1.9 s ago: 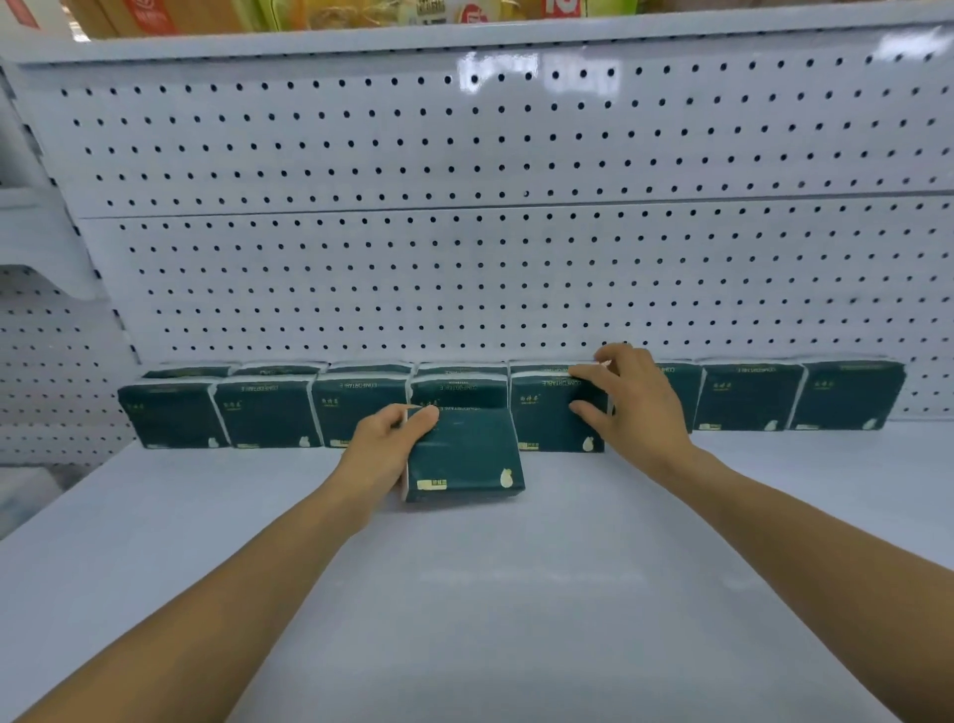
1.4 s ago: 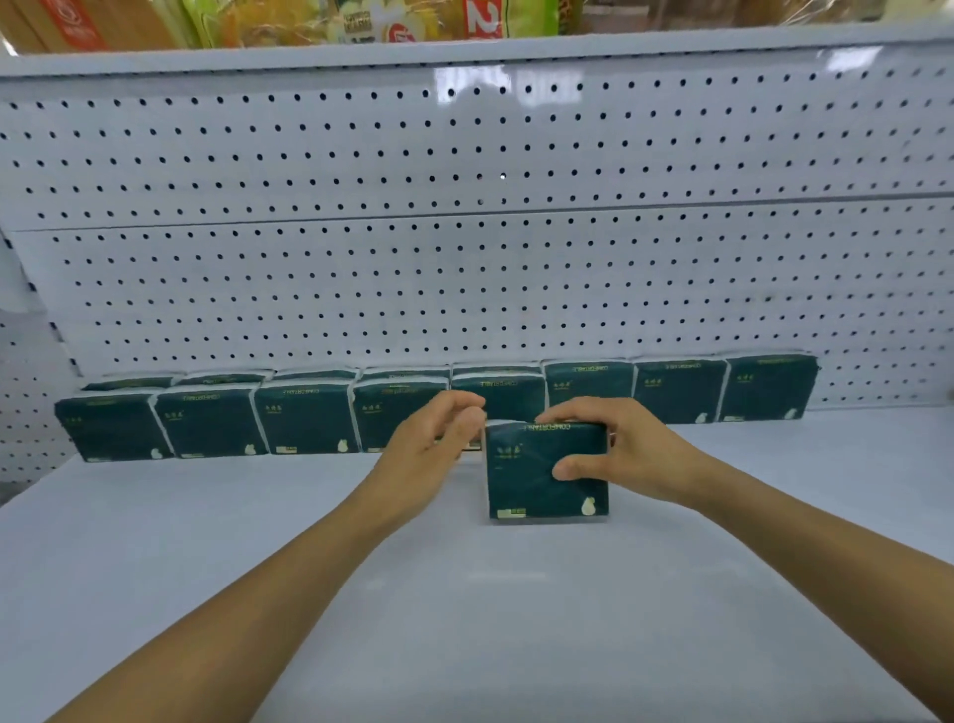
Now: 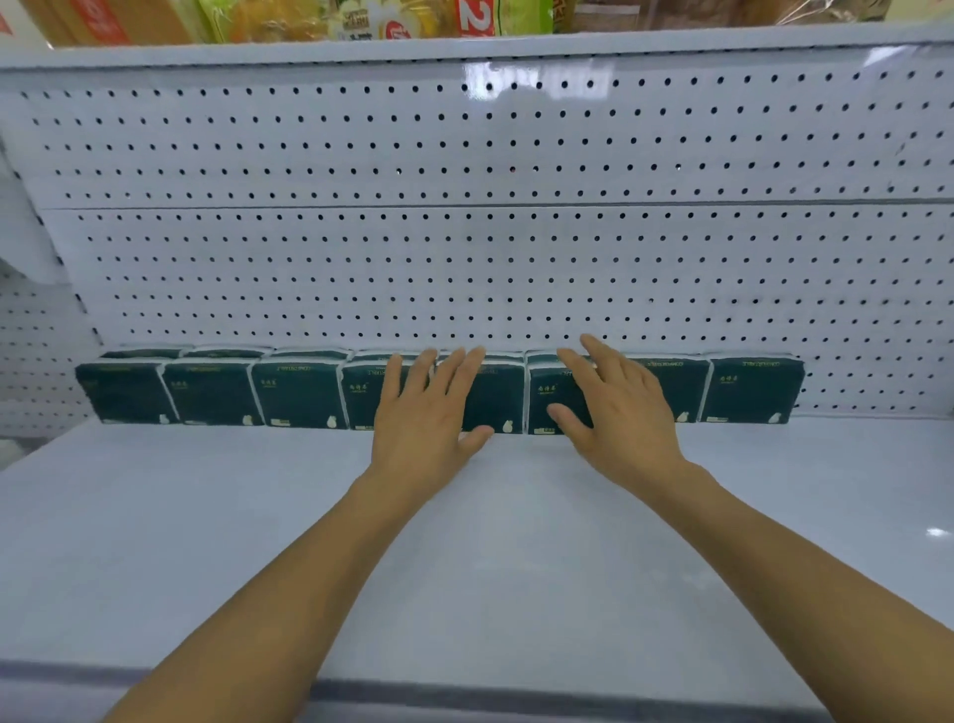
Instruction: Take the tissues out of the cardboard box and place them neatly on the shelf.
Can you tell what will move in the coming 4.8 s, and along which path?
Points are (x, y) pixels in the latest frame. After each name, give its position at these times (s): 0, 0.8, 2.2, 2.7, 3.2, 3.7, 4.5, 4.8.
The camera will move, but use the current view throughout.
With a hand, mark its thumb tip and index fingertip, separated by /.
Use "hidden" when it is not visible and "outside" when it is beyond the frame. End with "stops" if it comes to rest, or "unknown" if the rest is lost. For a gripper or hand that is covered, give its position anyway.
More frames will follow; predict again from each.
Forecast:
dark green tissue pack: hidden hidden outside outside outside (181, 637) (702, 477) (705, 426)
dark green tissue pack: hidden hidden outside outside outside outside (567, 503) (597, 466)
left hand: (492, 420)/(472, 341) outside outside outside outside outside (521, 461)/(513, 440) (564, 436)/(561, 420)
right hand: (554, 401)/(566, 346) outside outside outside outside (269, 619)/(249, 552) (720, 480)/(713, 427) (728, 427)/(716, 386)

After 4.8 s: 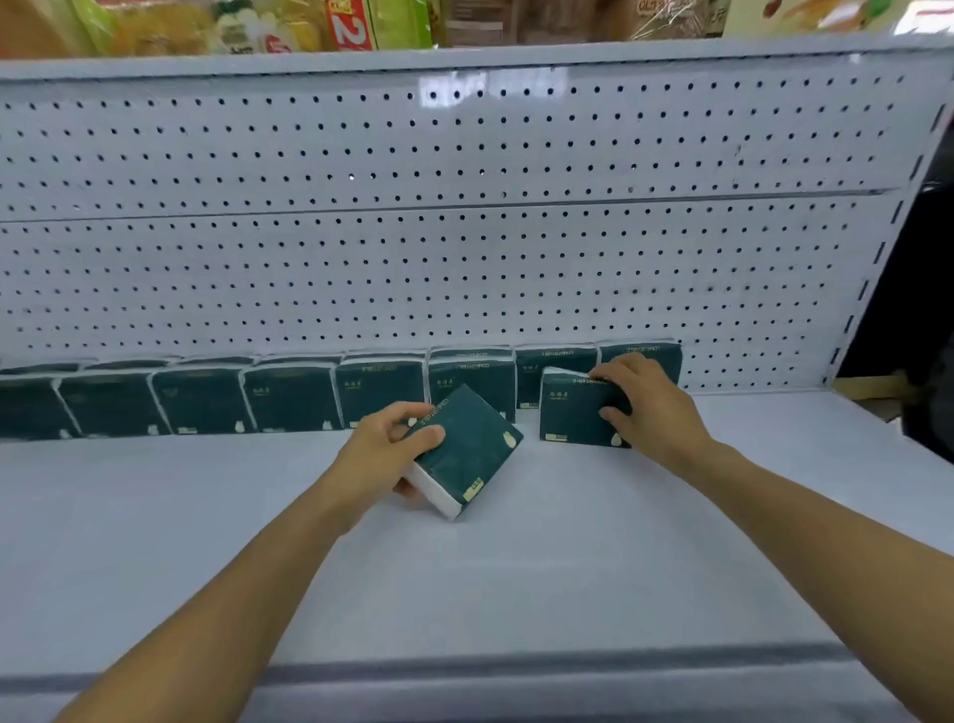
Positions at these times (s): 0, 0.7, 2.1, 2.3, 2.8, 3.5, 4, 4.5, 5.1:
dark green tissue pack: (584, 408) (556, 384) (560, 384) (560, 385) (560, 385) hidden hidden hidden hidden
dark green tissue pack: (461, 449) (476, 428) (640, 381) (643, 380) (661, 394) hidden hidden hidden hidden
left hand: (441, 424)/(441, 410) (460, 412)/(459, 398) (561, 401)/(570, 335) (570, 400)/(575, 329) (497, 461)/(476, 394) outside outside outside outside
right hand: (605, 408)/(595, 371) (561, 385)/(563, 336) (647, 389)/(643, 341) (639, 387)/(641, 330) (579, 468)/(584, 400) outside outside outside outside

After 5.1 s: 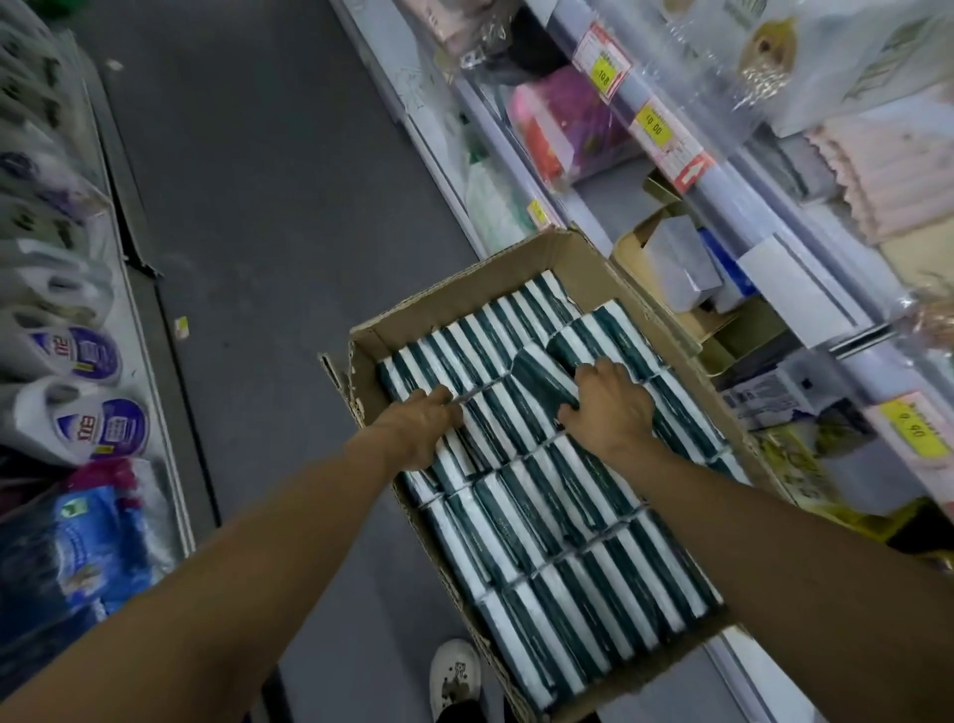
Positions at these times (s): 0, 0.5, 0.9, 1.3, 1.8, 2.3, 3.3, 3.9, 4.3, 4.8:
dark green tissue pack: (546, 383) (629, 326) (815, 120) hidden hidden hidden hidden hidden hidden hidden
dark green tissue pack: (455, 447) (512, 364) (589, 218) outside hidden hidden hidden hidden hidden hidden
left hand: (418, 439)/(456, 416) (508, 320)/(493, 336) (592, 106)/(581, 143) outside unknown
right hand: (562, 399)/(581, 378) (662, 333)/(668, 317) (898, 135)/(929, 106) unknown

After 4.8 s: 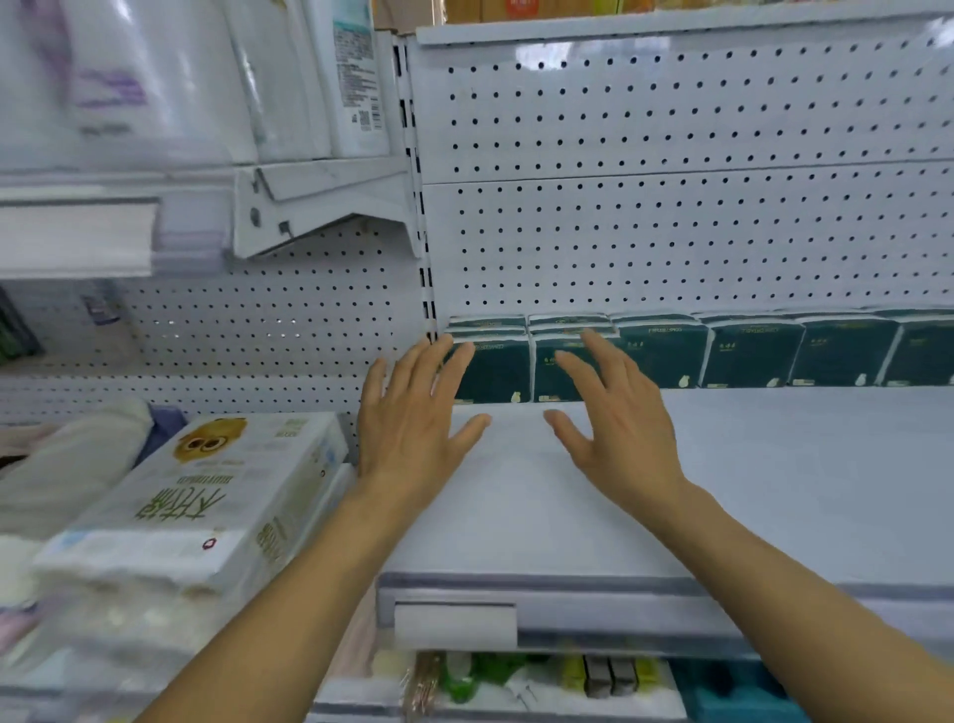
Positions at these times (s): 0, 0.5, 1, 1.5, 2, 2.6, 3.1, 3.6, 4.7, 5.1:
dark green tissue pack: hidden hidden outside outside outside outside outside (808, 479) (688, 377) (661, 367)
dark green tissue pack: hidden hidden outside outside outside outside outside (652, 559) (640, 416) (625, 405)
left hand: (486, 408)/(459, 342) outside outside outside outside outside outside (596, 479)/(575, 465) (602, 374)/(583, 372) (591, 366)/(574, 363)
right hand: (551, 412)/(566, 358) outside outside outside outside outside (517, 699)/(511, 637) (869, 450)/(854, 421) (715, 384)/(706, 344) (680, 372)/(684, 338)

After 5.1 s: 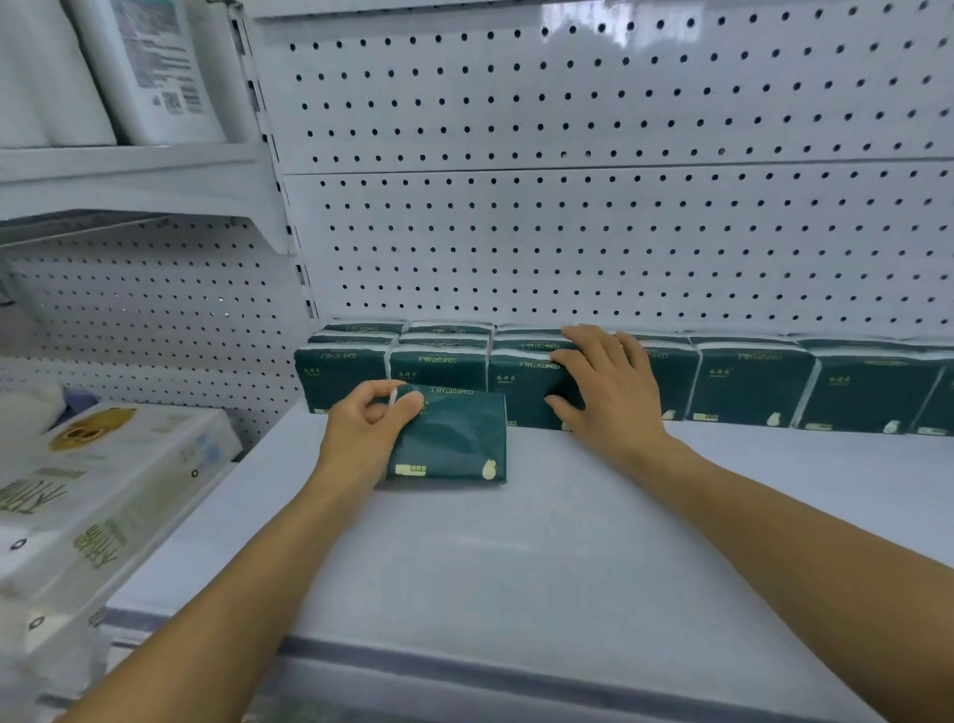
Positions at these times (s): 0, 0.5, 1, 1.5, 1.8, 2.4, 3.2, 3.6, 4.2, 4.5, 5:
dark green tissue pack: (535, 389) (546, 371) (544, 390) stops
dark green tissue pack: (447, 435) (560, 448) (652, 412) (642, 394) stops
left hand: (418, 388)/(409, 383) (532, 395)/(525, 376) (545, 407)/(555, 329) (543, 403)/(554, 329) (563, 404)/(558, 314) outside/(391, 595) outside outside outside outside outside
right hand: (557, 397)/(564, 359) (563, 451)/(558, 388) (652, 432)/(659, 371) (636, 414)/(641, 353) (617, 398)/(643, 321) (530, 686)/(530, 561) outside outside outside outside outside

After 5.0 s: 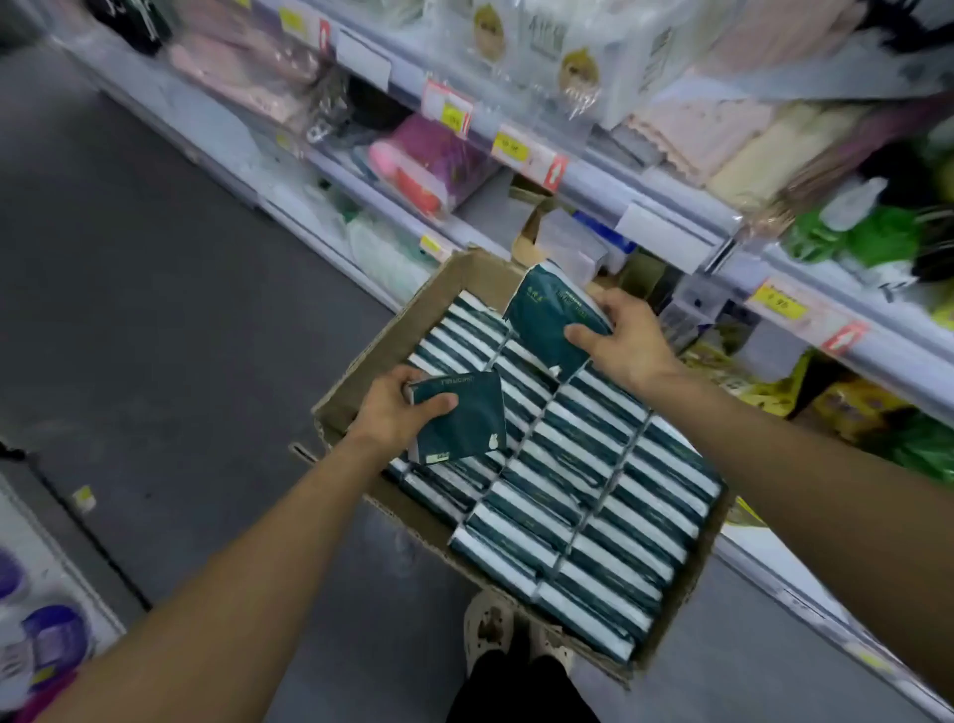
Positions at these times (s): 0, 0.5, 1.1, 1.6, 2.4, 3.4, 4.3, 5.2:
dark green tissue pack: (556, 318) outside hidden hidden hidden hidden hidden hidden
dark green tissue pack: (456, 417) (739, 360) hidden hidden hidden hidden hidden hidden
left hand: (457, 397)/(434, 388) (689, 269)/(661, 250) unknown
right hand: (566, 325)/(576, 309) outside unknown

